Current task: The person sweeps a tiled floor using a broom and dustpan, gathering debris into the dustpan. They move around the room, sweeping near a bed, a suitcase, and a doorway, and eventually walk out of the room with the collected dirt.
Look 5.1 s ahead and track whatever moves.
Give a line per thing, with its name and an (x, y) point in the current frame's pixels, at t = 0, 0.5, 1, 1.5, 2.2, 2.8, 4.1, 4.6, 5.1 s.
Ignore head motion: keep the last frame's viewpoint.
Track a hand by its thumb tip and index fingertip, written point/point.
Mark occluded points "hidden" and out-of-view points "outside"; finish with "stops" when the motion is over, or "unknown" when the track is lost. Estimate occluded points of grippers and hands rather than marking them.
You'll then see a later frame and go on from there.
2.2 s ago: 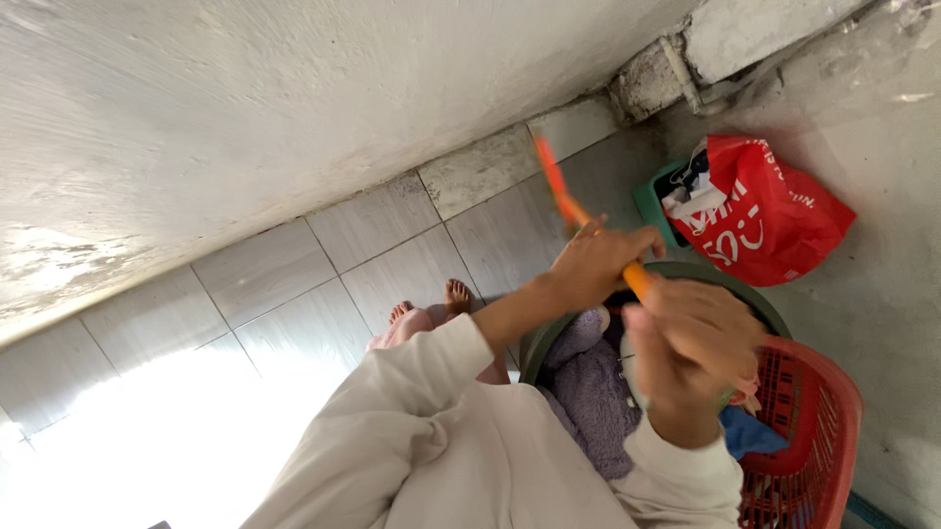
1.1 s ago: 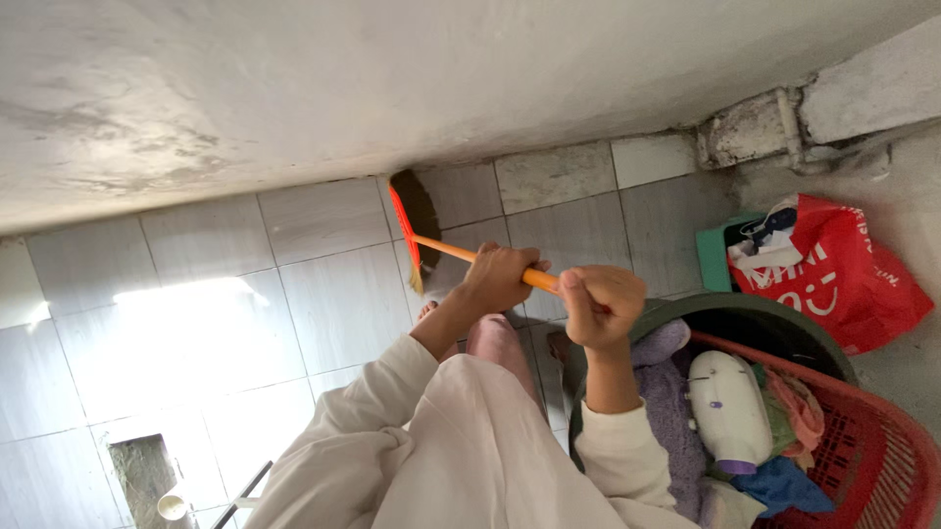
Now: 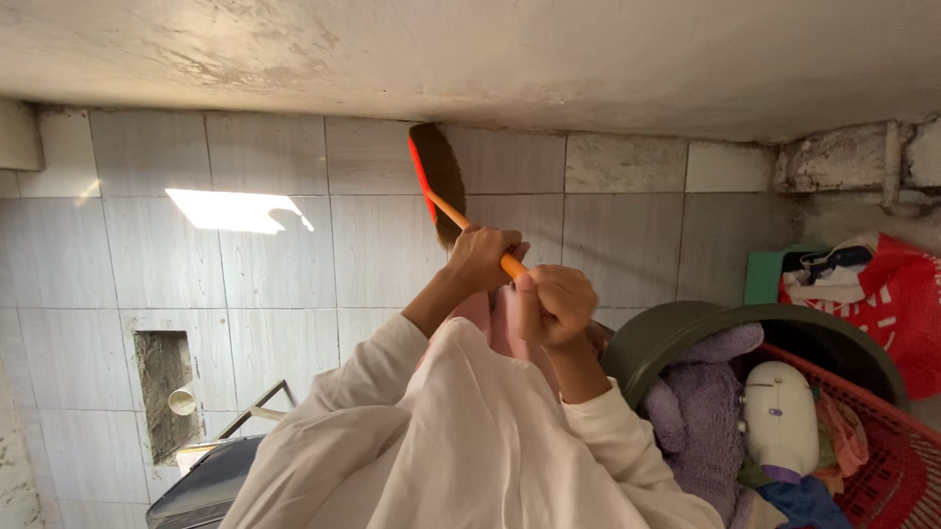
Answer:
orange-handled broom: (456, 217) (597, 214) (508, 220) (831, 256) (725, 239) (606, 164) (623, 117) (672, 262) (624, 233)
left hand: (524, 249)/(505, 258) (643, 265)/(631, 262) (574, 260)/(556, 267) (774, 281)/(764, 283) (672, 226)/(654, 241) (593, 207)/(580, 218) outside (606, 142)/(619, 146) (589, 149)/(615, 155)
right hand: (526, 270)/(535, 301) (612, 257)/(617, 300) (623, 276)/(615, 316) (769, 251)/(765, 302) (719, 183)/(702, 227) (613, 163)/(615, 236) outside (673, 43)/(702, 20) (710, 188)/(729, 129)

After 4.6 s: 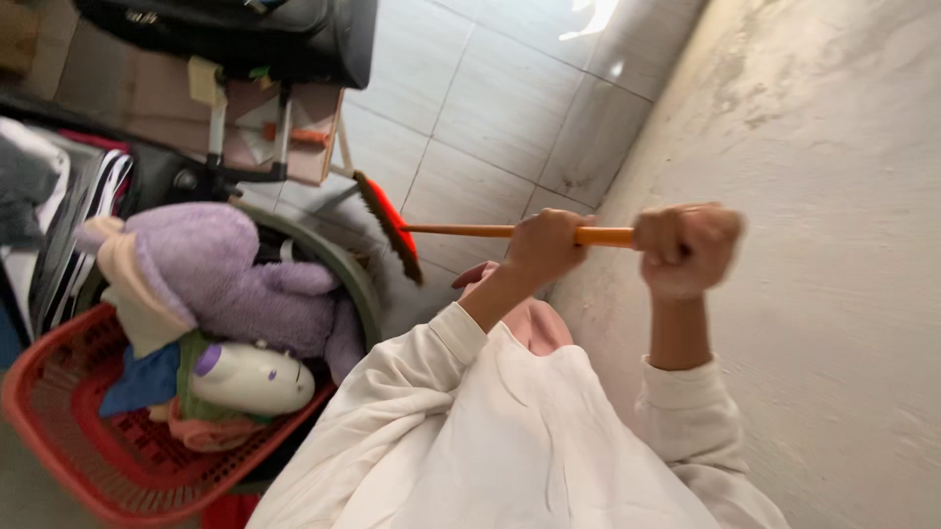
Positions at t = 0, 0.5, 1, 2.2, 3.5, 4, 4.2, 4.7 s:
orange-handled broom: (478, 231) (518, 201) (479, 218) outside (565, 85) (621, 21) (653, 45) (605, 72)
left hand: (591, 223)/(578, 240) (588, 212)/(569, 240) (572, 228)/(562, 241) (537, 89)/(518, 102) (542, 196)/(539, 182) (585, 166)/(582, 145) (625, 194)/(624, 183) (548, 165)/(553, 167)
right hand: (698, 214)/(697, 252) (557, 238)/(597, 268) (610, 235)/(635, 261) outside/(542, 43) (614, 133)/(576, 162) (695, 67)/(642, 111) (787, 16)/(722, 81) (560, 86)/(562, 125)

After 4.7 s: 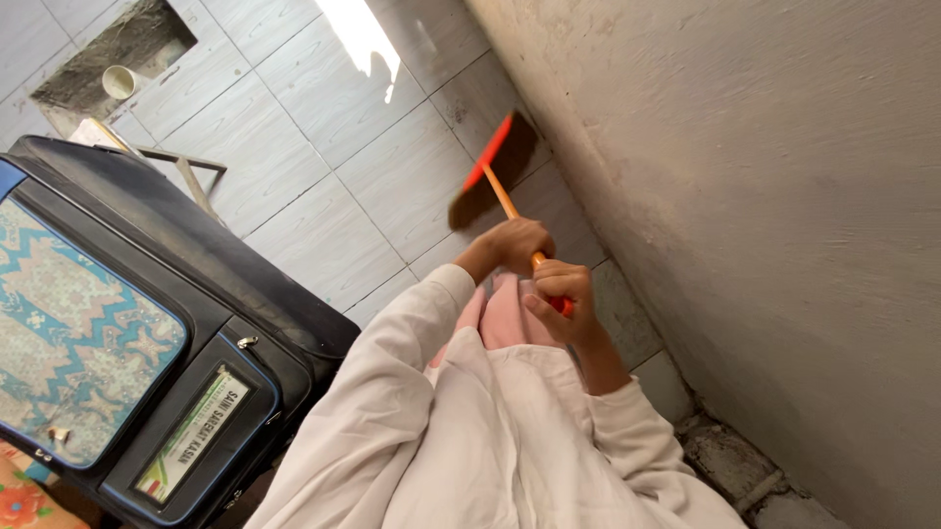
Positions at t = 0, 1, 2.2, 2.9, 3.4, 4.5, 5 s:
orange-handled broom: (504, 200) (476, 113) (428, 26) outside outside outside outside
left hand: (539, 270)/(541, 263) (509, 187)/(503, 184) (504, 117)/(495, 112) (456, 8)/(442, 20) (512, 16)/(515, 1) outside outside
right hand: (524, 298)/(550, 304) (457, 131)/(485, 158) outside/(457, 39) outside outside outside outside

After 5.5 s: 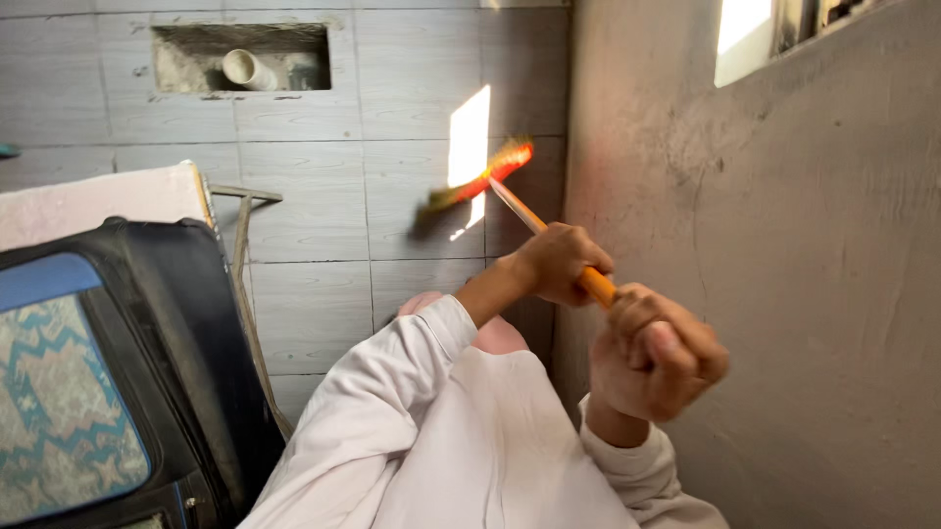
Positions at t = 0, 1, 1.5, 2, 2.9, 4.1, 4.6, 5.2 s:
orange-handled broom: (525, 215) (407, 35) (458, 88) outside outside outside outside outside
left hand: (594, 288)/(588, 278) (507, 146)/(483, 145) (509, 184)/(511, 173) (465, 94)/(448, 85) (506, 40)/(486, 36) outside outside outside
right hand: (658, 331)/(648, 353) (510, 119)/(505, 168) (483, 85)/(472, 131) (459, 45)/(458, 76) outside outside outside outside

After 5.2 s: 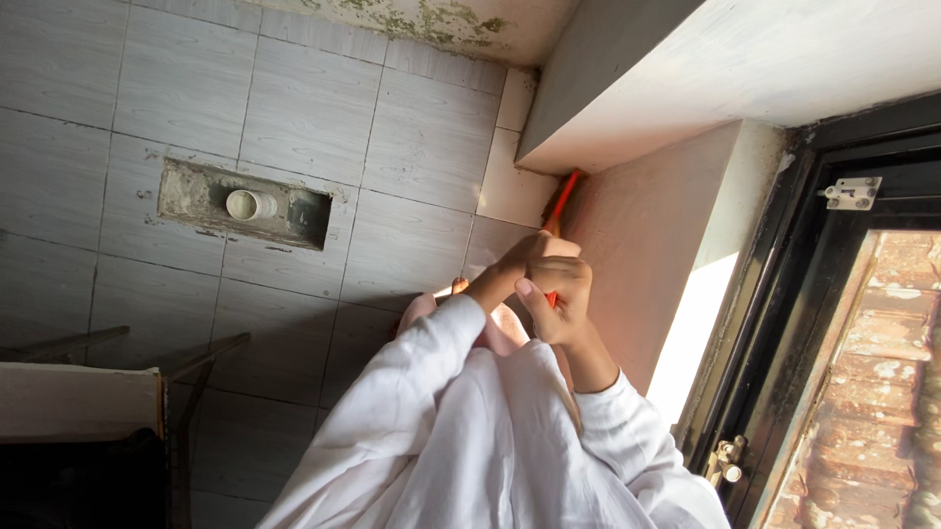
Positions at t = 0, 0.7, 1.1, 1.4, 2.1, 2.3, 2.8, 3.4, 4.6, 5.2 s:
orange-handled broom: (553, 223) (484, 202) (459, 222) (394, 217) outside outside (251, 459) (264, 461) (217, 321) (376, 232)
left hand: (571, 280)/(556, 268) (553, 254)/(528, 252) (545, 240)/(530, 237) (497, 230)/(468, 238) (349, 422)/(336, 435) (306, 468)/(312, 482) (309, 383)/(311, 396) (372, 371)/(369, 374) (328, 337)/(305, 309) (307, 259)/(319, 261)
right hand: (524, 280)/(545, 299) (554, 286)/(561, 321) (533, 232)/(544, 276) (482, 262)/(496, 296) (262, 517)/(308, 479) outside/(295, 523) (262, 466)/(285, 469) (305, 478)/(359, 461) (195, 364)/(241, 400) (385, 228)/(368, 236)

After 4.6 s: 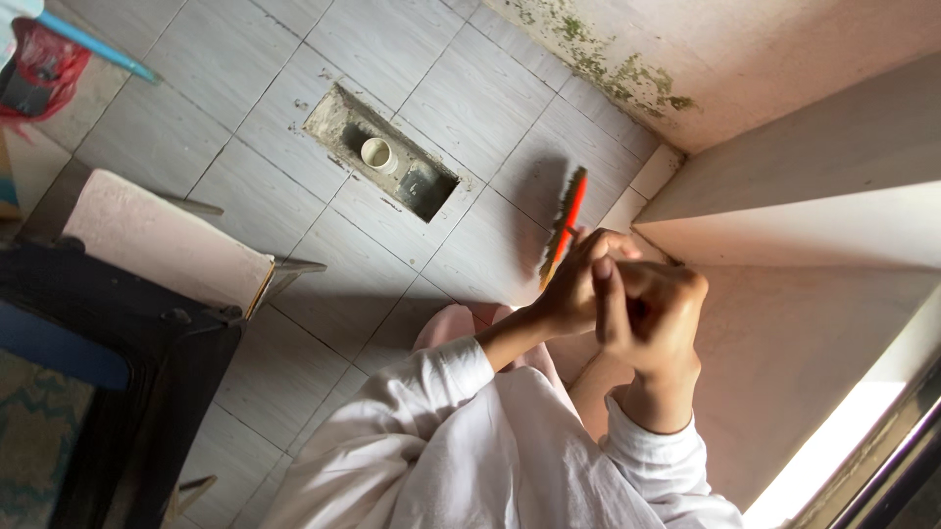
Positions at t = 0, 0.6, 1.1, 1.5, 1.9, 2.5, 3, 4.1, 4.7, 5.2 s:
orange-handled broom: (573, 232) (635, 222) (558, 129) (507, 53) (526, 94) outside (694, 93) (667, 59) outside outside
left hand: (633, 289)/(624, 257) (627, 217)/(632, 223) (592, 193)/(572, 191) (498, 84)/(466, 74) (501, 48)/(476, 57) (517, 41)/(500, 37) (718, 53)/(684, 57) outside outside outside
right hand: (604, 257)/(621, 305) (601, 224)/(579, 224) (547, 157)/(554, 168) (488, 102)/(496, 114) (516, 119)/(522, 131) (456, 48)/(465, 62) (649, 124)/(650, 129) (612, 99)/(613, 101) outside outside

